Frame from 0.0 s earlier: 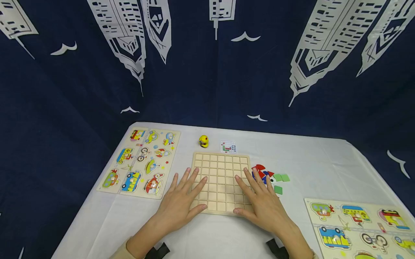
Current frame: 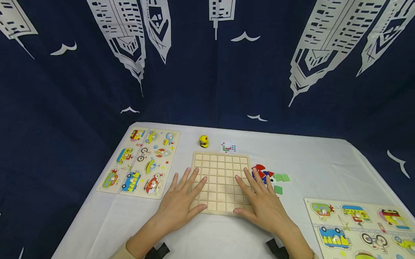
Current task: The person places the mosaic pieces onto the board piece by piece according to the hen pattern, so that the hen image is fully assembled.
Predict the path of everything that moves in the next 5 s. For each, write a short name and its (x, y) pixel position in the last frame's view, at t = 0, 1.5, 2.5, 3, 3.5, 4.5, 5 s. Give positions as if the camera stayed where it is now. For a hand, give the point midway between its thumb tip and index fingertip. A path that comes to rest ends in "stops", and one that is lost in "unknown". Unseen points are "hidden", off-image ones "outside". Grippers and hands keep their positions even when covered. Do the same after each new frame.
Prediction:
red triangle piece: hidden (275, 197) (277, 195) (256, 180) (211, 164) (198, 169) (198, 169)

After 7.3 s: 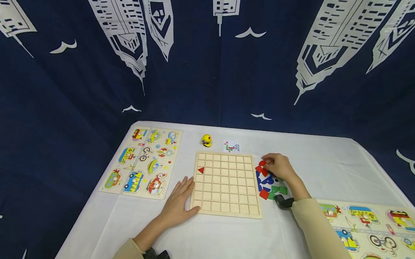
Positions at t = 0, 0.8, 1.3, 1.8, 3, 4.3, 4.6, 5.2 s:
red quarter-circle piece: (263, 163) (254, 156) (213, 158) (209, 163) stops
white eye piece: hidden hidden hidden hidden hidden (276, 179) (273, 173) (221, 167)
right hand: (268, 162) (259, 157) (220, 159) (215, 163) (257, 171) (282, 181) (279, 176) (227, 169)

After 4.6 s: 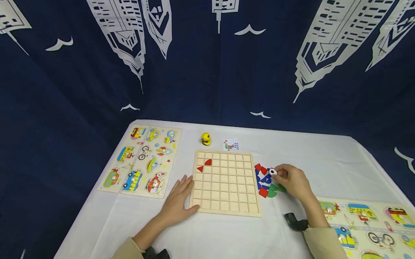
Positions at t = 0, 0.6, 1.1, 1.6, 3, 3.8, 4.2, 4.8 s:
white eye piece: (272, 172) (220, 166) (208, 169) stops
light green square piece: (289, 176) (289, 176) (289, 176) (289, 176) (289, 175) (289, 176) (287, 172) (224, 171)
right hand: (278, 174) (226, 168) (215, 170) (214, 170) (293, 175) (295, 178) (292, 173) (230, 173)

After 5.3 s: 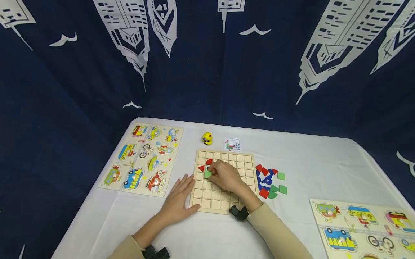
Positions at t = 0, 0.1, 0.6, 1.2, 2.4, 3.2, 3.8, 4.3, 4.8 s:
light green square piece: (281, 176) (281, 176) (281, 176) (281, 176) (282, 176) (261, 170) (210, 180) (208, 184) (208, 185)
right hand: (214, 176) (213, 176) (217, 178) (219, 181) (288, 178) (268, 173) (217, 182) (214, 186) (215, 187)

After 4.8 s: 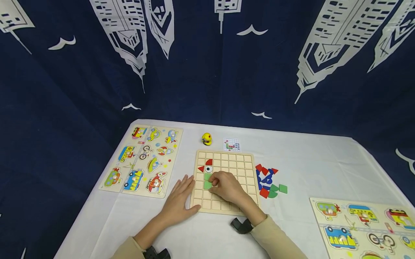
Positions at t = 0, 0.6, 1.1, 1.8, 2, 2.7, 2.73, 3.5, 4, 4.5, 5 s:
green quarter-circle piece: (273, 195) (273, 195) (273, 195) (272, 196) (272, 198) (237, 189) (234, 189) (207, 193) stops
right hand: (215, 187) (258, 184) (281, 186) (276, 198) (277, 199) (244, 192) (239, 193) (213, 196) (217, 197) (271, 186) (291, 189)

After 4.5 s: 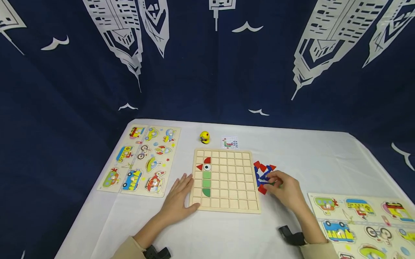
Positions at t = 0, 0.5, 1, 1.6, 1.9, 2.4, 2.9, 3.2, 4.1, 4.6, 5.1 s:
darker green square piece: hidden (282, 185) (281, 185) (271, 179) (243, 182) (216, 192) stops
right hand: (269, 182) (288, 185) (288, 187) (278, 182) (249, 184) (223, 194) (222, 195) (227, 194) (276, 183) (275, 184) (273, 182)

